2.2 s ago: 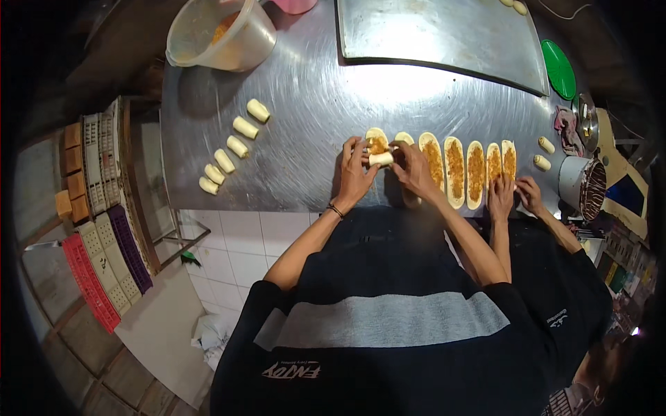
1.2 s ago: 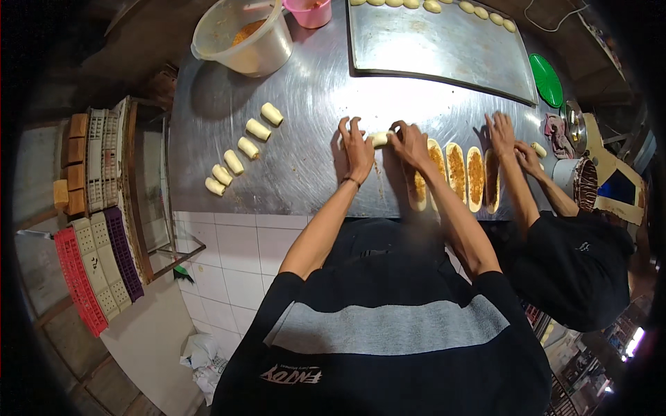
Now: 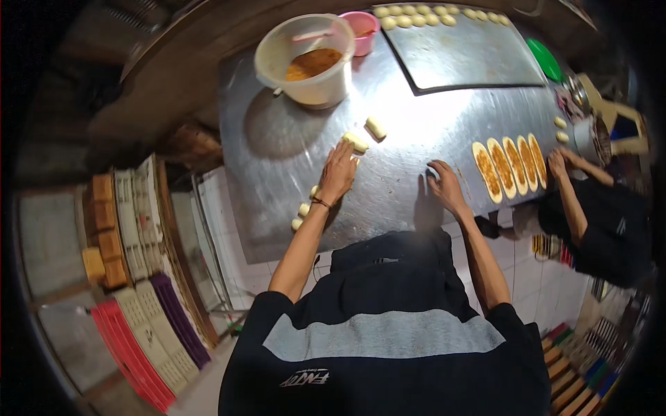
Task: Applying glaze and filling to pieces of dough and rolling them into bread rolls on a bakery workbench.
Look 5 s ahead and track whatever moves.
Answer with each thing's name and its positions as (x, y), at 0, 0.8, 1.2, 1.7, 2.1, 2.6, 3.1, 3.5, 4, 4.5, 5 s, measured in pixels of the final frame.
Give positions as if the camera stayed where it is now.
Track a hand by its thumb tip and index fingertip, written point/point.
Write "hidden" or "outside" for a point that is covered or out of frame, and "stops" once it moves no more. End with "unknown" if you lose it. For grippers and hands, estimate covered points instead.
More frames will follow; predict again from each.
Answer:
filled dough piece: (487, 172) (487, 172) (487, 172) (488, 182) (485, 175) (482, 172) (483, 168) (478, 166) (478, 172) (477, 157) (466, 143)
left hand: (354, 158)/(351, 142) (419, 205)/(419, 195) (485, 215)/(485, 207) (495, 224)/(495, 220) (489, 199)/(487, 196) (488, 197)/(483, 196) (488, 189)/(485, 186) (477, 175)/(473, 171) (473, 179)/(468, 170) (474, 161)/(469, 152) (463, 145)/(458, 131)
right hand: (432, 177)/(429, 165) (507, 203)/(504, 193) (500, 208)/(498, 202) (502, 216)/(503, 215) (497, 196)/(498, 191) (496, 191)/(497, 187) (496, 184)/(494, 179) (490, 173)/(490, 167) (489, 181)/(488, 175) (489, 161)/(487, 156) (476, 144)/(471, 135)

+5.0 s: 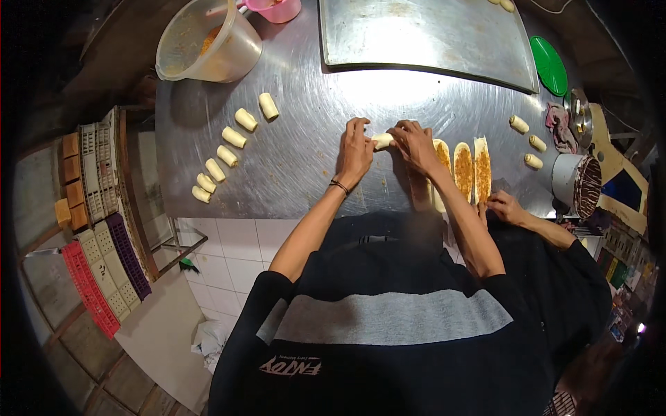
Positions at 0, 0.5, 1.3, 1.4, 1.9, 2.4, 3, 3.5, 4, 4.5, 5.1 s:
filled dough piece: (382, 140) (356, 135) (288, 101) stops
filled dough piece: (419, 189) (419, 189) (419, 189) (419, 189) (427, 174) (418, 190) (339, 154) (324, 158) (330, 170) (329, 159) (334, 162)
left hand: (374, 142)/(371, 124) (294, 194)/(285, 180) (249, 189)/(249, 174) (259, 181)/(261, 165) (394, 145)/(398, 131) (421, 162)/(418, 160) (353, 119)/(356, 114) (315, 187)/(316, 177) (328, 214)/(329, 209) (326, 195)/(325, 189) (330, 192)/(330, 182)
right hand: (394, 143)/(391, 131) (349, 148)/(348, 132) (346, 181)/(345, 168) (371, 196)/(373, 185) (437, 203)/(436, 205) (431, 203)/(428, 203) (353, 178)/(348, 174) (347, 199)/(348, 188) (345, 215)/(344, 210) (336, 199)/(334, 194) (345, 191)/(348, 181)

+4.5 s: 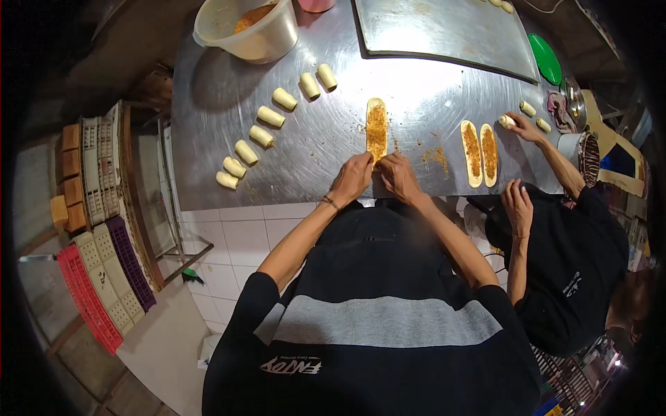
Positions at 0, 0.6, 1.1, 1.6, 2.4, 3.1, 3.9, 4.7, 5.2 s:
filled dough piece: (376, 131) (380, 134) (377, 121) (378, 111) (370, 99) (326, 134) (326, 131) (306, 126) (306, 126)
left hand: (371, 168)/(370, 162) (376, 165)/(376, 155) (371, 137)/(368, 124) (370, 115)/(365, 100) (349, 97)/(344, 82) (280, 171)/(278, 161) (323, 134)/(330, 124) (464, 123)/(468, 117) (475, 132)/(472, 133)
right hand: (380, 173)/(379, 167) (389, 164)/(392, 154) (386, 138)/(391, 127) (390, 116)/(395, 105) (376, 104)/(373, 85) (350, 149)/(353, 130) (479, 180)/(477, 180) stops

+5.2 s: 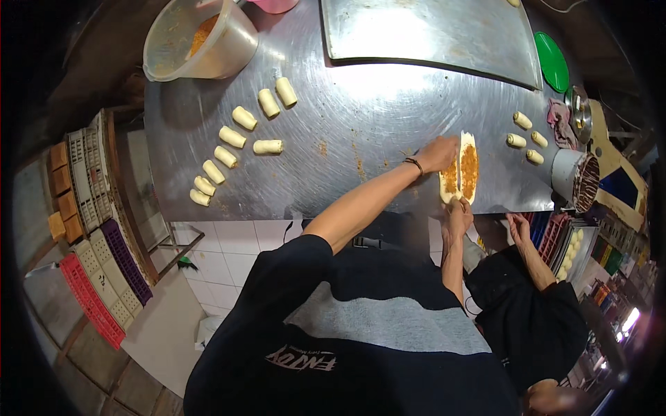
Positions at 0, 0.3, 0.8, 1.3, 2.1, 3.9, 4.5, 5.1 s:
filled dough piece: (450, 177) (439, 162) (345, 146) (339, 161) (344, 158) (333, 137) (324, 137) (308, 124)
left hand: (455, 149)/(451, 149) (446, 129)/(441, 130) (339, 118)/(343, 109) (340, 194)/(337, 182) (350, 190)/(344, 185) (318, 139)/(309, 127) (294, 151)/(283, 135) (232, 197)/(224, 181)
right hand: (455, 196)/(457, 196) (448, 194)/(448, 189) (360, 185)/(358, 177) (363, 200)/(361, 189) (363, 189)/(363, 181) (346, 130)/(347, 116) (331, 145)/(319, 129) (302, 134)/(308, 117)

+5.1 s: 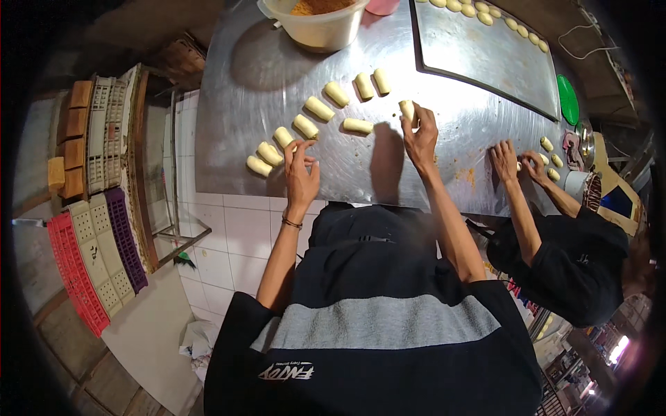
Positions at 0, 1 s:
filled dough piece: (408, 110) (393, 104)
left hand: (315, 163)/(314, 143) (333, 168)/(336, 154)
right hand: (405, 116)/(413, 103) (422, 169)/(433, 152)

